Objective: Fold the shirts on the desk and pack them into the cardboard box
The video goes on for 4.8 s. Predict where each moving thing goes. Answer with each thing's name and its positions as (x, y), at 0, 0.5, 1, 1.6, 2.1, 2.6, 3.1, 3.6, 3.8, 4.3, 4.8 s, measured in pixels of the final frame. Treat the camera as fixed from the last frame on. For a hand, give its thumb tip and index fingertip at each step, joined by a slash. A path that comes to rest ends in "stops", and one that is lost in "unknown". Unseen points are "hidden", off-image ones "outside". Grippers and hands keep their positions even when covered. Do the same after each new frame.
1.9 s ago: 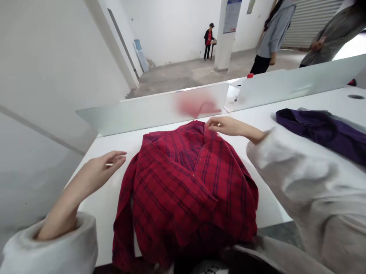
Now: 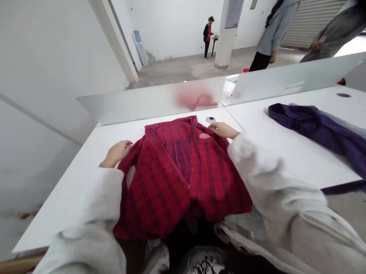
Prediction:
red plaid shirt: (184, 175) (183, 173) (185, 169) (184, 166) (182, 163) (188, 169) (186, 164) (184, 167) (183, 165) (182, 163) (181, 168)
left hand: (132, 147)/(132, 146) (141, 130)/(141, 130) (160, 131)/(159, 132) (149, 124)/(150, 122) unknown
right hand: (211, 129)/(208, 131) (200, 118)/(200, 117) (192, 121)/(197, 119) (198, 113)/(199, 109) (179, 106)/(176, 105) (196, 158)/(195, 162) (202, 187)/(197, 186) (199, 219)/(196, 209) (201, 214)/(197, 211) (205, 208)/(197, 205) (203, 224)/(198, 224)

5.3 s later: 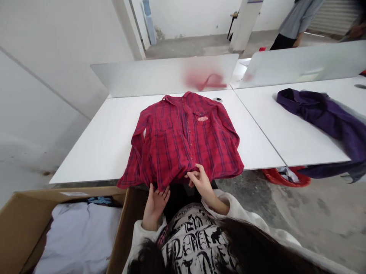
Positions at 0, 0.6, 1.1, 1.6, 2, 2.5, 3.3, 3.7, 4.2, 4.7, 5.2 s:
red plaid shirt: (184, 139) (183, 143) (181, 144) (186, 138) (189, 138) (188, 137) (185, 146) stops
left hand: (152, 184)/(159, 185) (141, 187)/(147, 188) (152, 190)/(147, 191) (200, 158)/(198, 147) (161, 158)/(167, 148) unknown
right hand: (188, 173)/(192, 170) (212, 179)/(212, 181) (233, 146)/(236, 146) (265, 118)/(266, 120) (278, 131)/(274, 130) (266, 108)/(265, 106) (182, 107)/(181, 103) (189, 126)/(185, 127) (187, 131)/(185, 130) (189, 137)/(187, 135) (184, 133)/(183, 135)

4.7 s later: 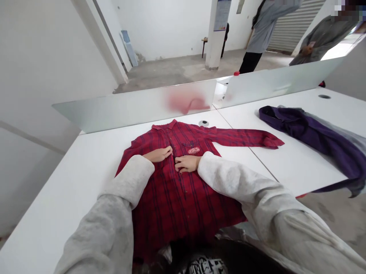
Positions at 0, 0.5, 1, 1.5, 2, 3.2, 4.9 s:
left hand: (172, 153)/(171, 156) (167, 160)/(167, 161) (172, 148)/(175, 149) (160, 131)/(160, 129) (164, 128)/(163, 127) unknown
right hand: (180, 172)/(178, 171) (174, 170)/(174, 171) (173, 164)/(174, 164) (175, 171)/(175, 168) (178, 173)/(177, 170) (167, 142)/(165, 136) (160, 132)/(161, 126)

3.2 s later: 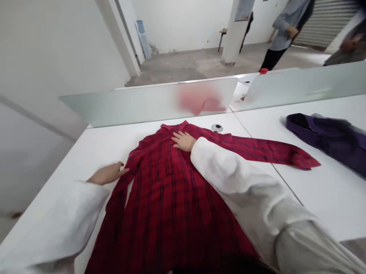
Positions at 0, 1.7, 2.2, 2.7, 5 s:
right hand: (175, 146)/(172, 139) (167, 133)/(169, 125) (167, 133)/(168, 125) (148, 157)/(146, 146) (258, 265)/(248, 251)

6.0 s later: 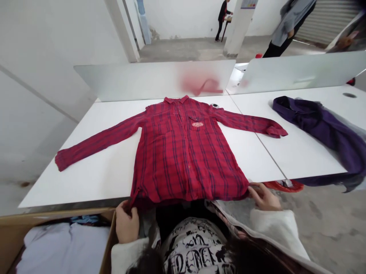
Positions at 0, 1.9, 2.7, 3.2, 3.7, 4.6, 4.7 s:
red plaid shirt: (185, 149) (186, 155) (182, 152) (177, 151) (177, 150) (186, 148) (186, 148)
left hand: (134, 205)/(131, 203) (299, 211)/(285, 212) (303, 204)/(298, 208) (286, 211)/(288, 198) (154, 174)/(157, 170) (144, 94)/(143, 91) (152, 103)/(149, 97)

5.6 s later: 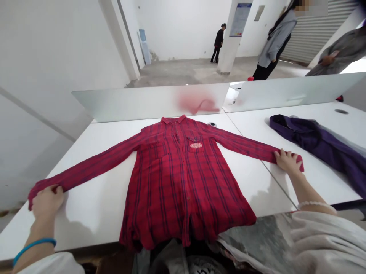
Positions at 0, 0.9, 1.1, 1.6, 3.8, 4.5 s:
left hand: (66, 187)/(62, 188) (176, 235)/(187, 225) (178, 252)/(189, 246) (148, 198)/(150, 184) (152, 176)/(161, 168) (120, 212)/(133, 203)
right hand: (276, 150)/(279, 148) (210, 230)/(196, 211) (215, 229)/(200, 215) (275, 150)/(276, 146) (249, 59)/(251, 63) (123, 231)/(126, 215)

